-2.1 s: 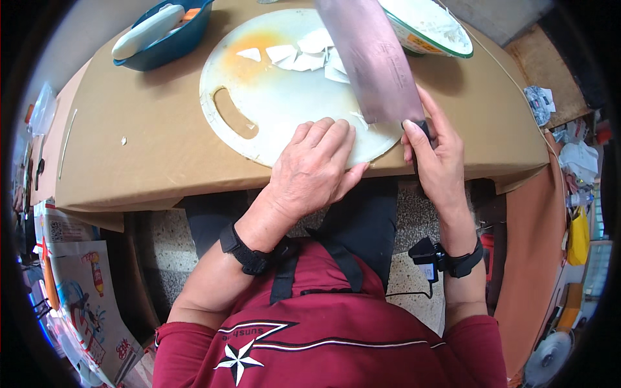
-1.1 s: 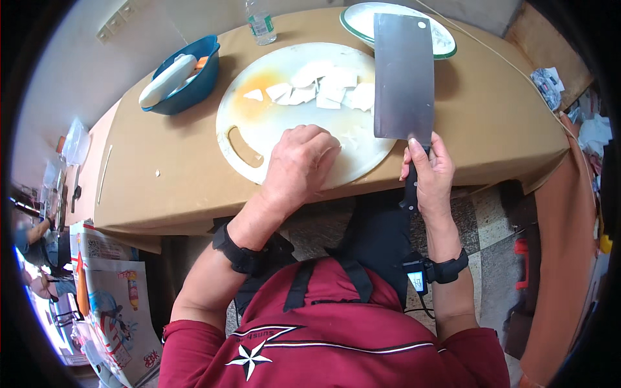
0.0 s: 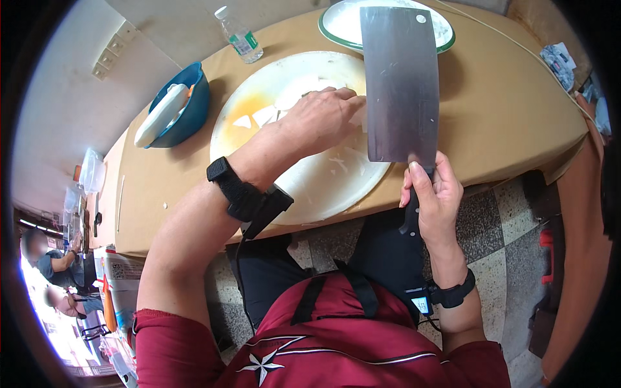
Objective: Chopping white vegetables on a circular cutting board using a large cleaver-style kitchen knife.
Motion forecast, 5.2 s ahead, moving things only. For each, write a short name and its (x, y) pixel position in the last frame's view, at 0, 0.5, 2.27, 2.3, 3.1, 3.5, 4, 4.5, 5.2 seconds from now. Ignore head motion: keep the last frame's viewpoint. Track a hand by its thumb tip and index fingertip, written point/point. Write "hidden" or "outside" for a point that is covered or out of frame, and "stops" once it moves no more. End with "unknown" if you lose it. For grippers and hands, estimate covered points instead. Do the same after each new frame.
large steel cleaver with black handle: (403, 97) (402, 98) (400, 92) (399, 92) (406, 88) (407, 88) (362, 113) (318, 132) (322, 141)
thin white radish slice: hidden hidden (273, 168) (274, 169) (271, 164) (273, 161) (273, 168) (277, 173) (284, 179)
left hand: (349, 124)/(359, 103) (346, 111)/(354, 106) (270, 173)/(273, 167) (270, 174)/(273, 168) (272, 169)/(268, 169) (274, 167)/(271, 162) (274, 175)/(271, 163) (278, 182)/(276, 169) (286, 185)/(276, 162)
right hand: (413, 164)/(410, 153) (412, 164)/(409, 154) (415, 152)/(412, 150) (414, 151)/(411, 149) (418, 146)/(416, 145) (421, 142)/(419, 142) (387, 173)/(387, 162) (341, 186)/(344, 162) (353, 219)/(359, 180)

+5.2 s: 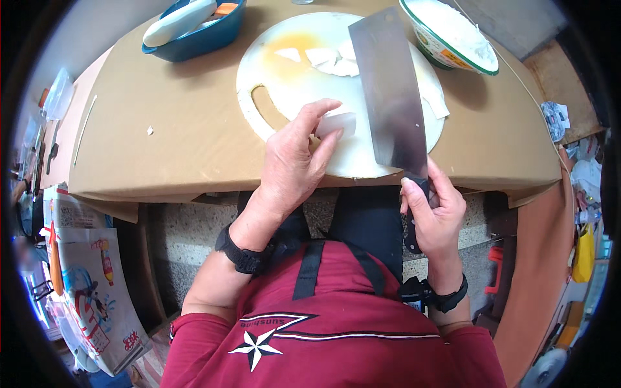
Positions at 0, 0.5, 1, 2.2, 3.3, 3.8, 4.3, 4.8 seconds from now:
large steel cleaver with black handle: (392, 102) (391, 102) (392, 103) (395, 104) (405, 104) (405, 111) (396, 118) (393, 125)
thin white radish slice: (336, 126) (347, 131) (347, 133) (341, 130) hidden hidden (340, 123) hidden
left hand: (335, 133)/(334, 105) (343, 142)/(351, 116) (342, 142)/(349, 118) (335, 144)/(337, 116) (359, 142)/(363, 131) (355, 145)/(360, 138) (356, 146)/(361, 139) (358, 150)/(365, 141)
right hand: (404, 183)/(414, 149) (399, 189)/(412, 156) (399, 188)/(412, 156) (398, 192)/(412, 158) (410, 197)/(424, 164) (416, 210)/(431, 169) (414, 213)/(427, 171) (416, 215)/(425, 173)

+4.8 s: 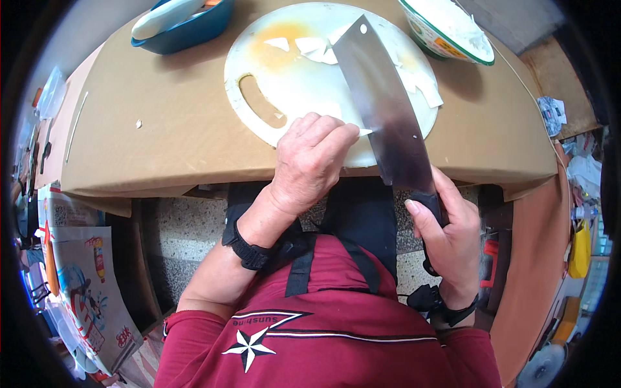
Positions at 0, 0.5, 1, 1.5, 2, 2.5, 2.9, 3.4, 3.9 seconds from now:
large steel cleaver with black handle: (384, 113) (375, 120) (402, 109) (394, 107) (390, 108) (389, 107) (388, 106) (380, 105) (373, 110)
right hand: (408, 207)/(417, 163) (409, 197)/(409, 162) (425, 199)/(431, 159) (422, 207)/(429, 162) (418, 206)/(428, 160) (417, 206)/(426, 160) (416, 205)/(426, 158) (408, 196)/(417, 155) (407, 181)/(408, 151)

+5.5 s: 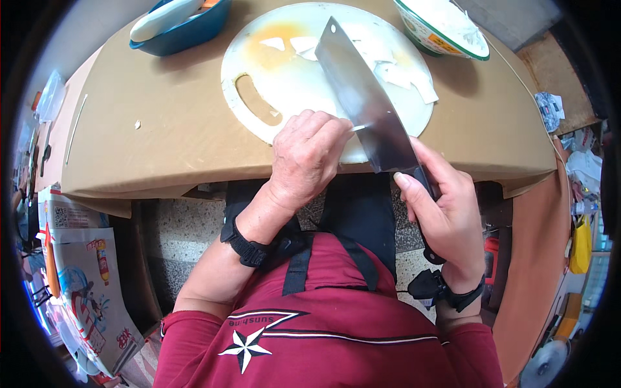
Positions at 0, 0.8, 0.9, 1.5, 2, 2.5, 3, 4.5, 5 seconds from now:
large steel cleaver with black handle: (366, 104) (385, 97) (378, 99) (365, 110) (389, 97) (373, 100) (357, 108) (366, 103) (356, 107)
right hand: (401, 179)/(403, 144) (416, 190)/(425, 144) (411, 192)/(419, 145) (400, 181)/(400, 147) (418, 187)/(425, 143) (407, 193)/(414, 144) (392, 183)/(397, 147) (403, 190)/(408, 148) (392, 180)/(395, 146)

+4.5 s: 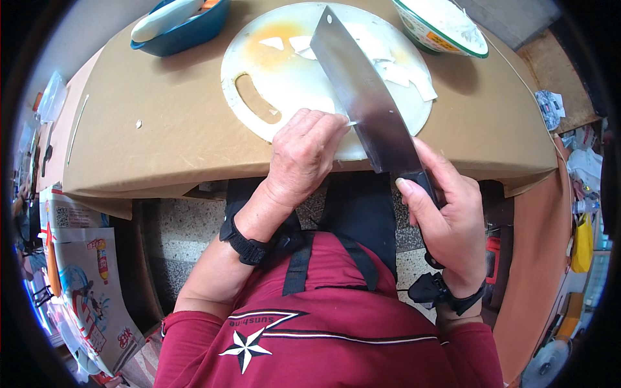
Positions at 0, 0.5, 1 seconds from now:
large steel cleaver with black handle: (364, 100) (354, 105) (379, 93)
right hand: (402, 186)/(406, 144) (390, 177)/(394, 142) (412, 185)/(420, 140)

